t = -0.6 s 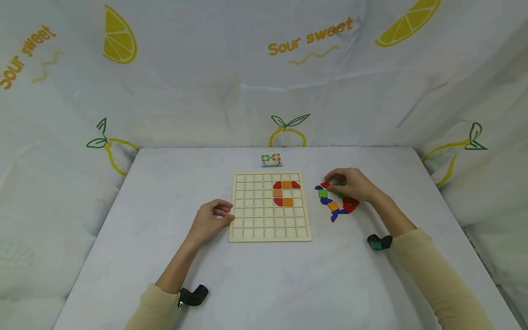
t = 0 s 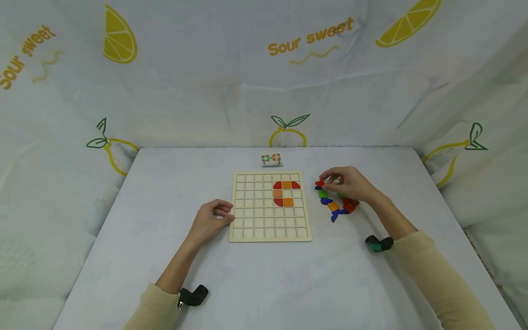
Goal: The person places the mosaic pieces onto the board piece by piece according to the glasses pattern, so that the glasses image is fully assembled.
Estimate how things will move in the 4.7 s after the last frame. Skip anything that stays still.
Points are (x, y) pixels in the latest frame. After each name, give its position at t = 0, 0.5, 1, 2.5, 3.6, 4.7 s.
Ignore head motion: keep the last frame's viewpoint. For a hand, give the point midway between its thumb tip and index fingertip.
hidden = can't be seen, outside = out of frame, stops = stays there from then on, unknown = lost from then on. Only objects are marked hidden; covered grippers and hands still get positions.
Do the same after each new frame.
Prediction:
red quarter-circle tile: (319, 183) (303, 197) (299, 202) stops
right hand: (328, 185) (311, 198) (305, 204) (317, 193) (340, 205) (339, 200)

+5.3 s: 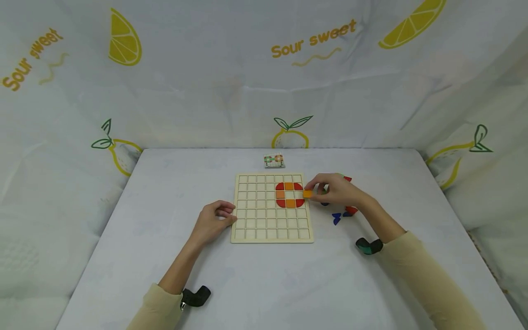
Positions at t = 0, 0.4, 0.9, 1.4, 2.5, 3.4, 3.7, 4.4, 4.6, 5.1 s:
right hand: (315, 196) (308, 195) (308, 197) (314, 192) (325, 187) (326, 185) stops

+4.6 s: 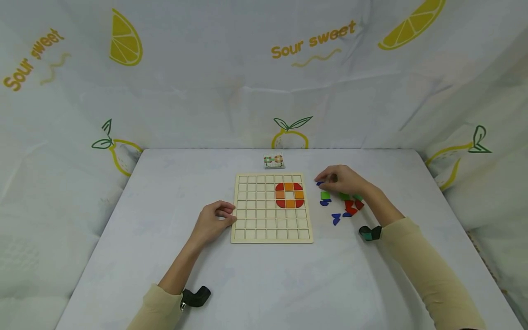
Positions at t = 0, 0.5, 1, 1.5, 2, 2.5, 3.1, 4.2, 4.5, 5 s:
blue semicircle tile: (319, 183) (320, 182) (320, 178) (309, 186) (300, 205) (302, 208) (302, 213) stops
right hand: (324, 184) (325, 183) (326, 181) (315, 189) (308, 209) (309, 210) (309, 211) (308, 215) (308, 214) (322, 204)

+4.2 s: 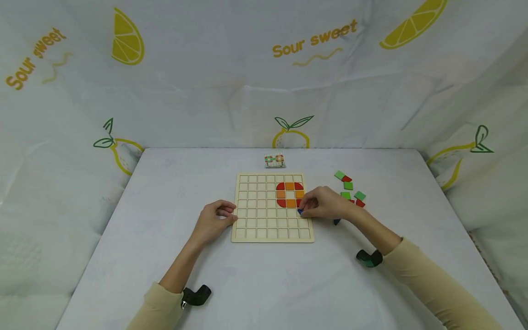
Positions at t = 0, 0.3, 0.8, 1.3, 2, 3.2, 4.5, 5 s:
blue semicircle tile: (328, 200) (328, 200) (328, 200) (328, 200) (327, 202) (310, 202) (301, 221) (301, 222)
right hand: (309, 215) (308, 213) (322, 203) (338, 205) (335, 204) (313, 207) (308, 223) (308, 225)

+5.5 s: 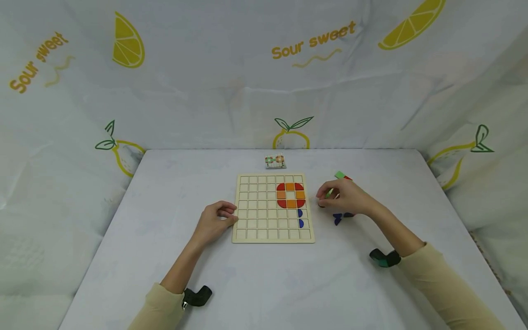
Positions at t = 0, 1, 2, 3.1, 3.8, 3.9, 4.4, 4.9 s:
blue semicircle tile: (322, 206) (322, 205) (304, 217) (295, 233) stops
right hand: (325, 203) (328, 208) (311, 220) (300, 237) (300, 238) (301, 236) (313, 220) (339, 197)

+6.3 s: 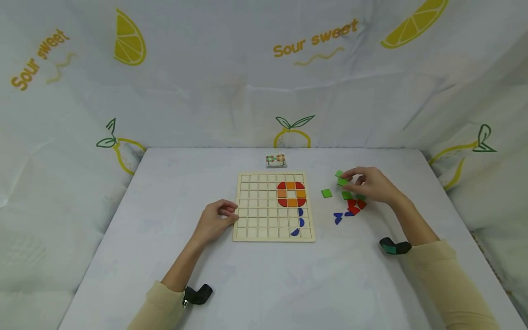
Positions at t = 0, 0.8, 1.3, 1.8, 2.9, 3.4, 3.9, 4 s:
green square tile: (343, 182) (289, 188) (273, 195) stops
right hand: (349, 185) (295, 190) (279, 196) (279, 194) (322, 170) (346, 175) stops

